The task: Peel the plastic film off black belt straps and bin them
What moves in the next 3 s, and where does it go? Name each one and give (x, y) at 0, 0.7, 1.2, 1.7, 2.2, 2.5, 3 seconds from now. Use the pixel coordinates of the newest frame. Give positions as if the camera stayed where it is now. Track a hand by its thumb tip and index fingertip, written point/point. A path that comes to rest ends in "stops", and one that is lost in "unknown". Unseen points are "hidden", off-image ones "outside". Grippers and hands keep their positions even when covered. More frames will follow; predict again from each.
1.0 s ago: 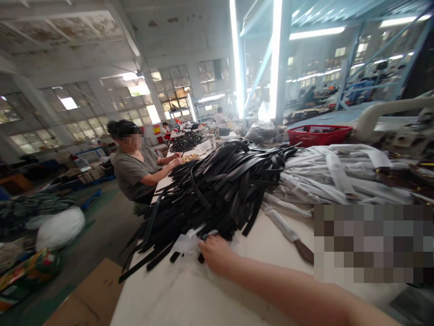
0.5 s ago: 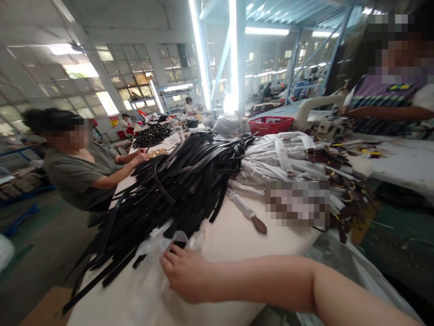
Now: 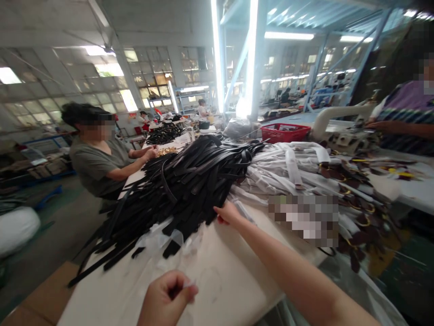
black belt strap: (221, 197) (218, 219) (215, 231) (220, 235) stops
clear plastic film sleeve: (159, 278) (176, 303) (170, 298) stops
right hand: (212, 207)/(215, 213) (205, 257)/(202, 244) (182, 279)/(184, 273) (181, 269)/(181, 266) (181, 272)/(182, 267) (182, 270)/(183, 266) (182, 270)/(184, 264)

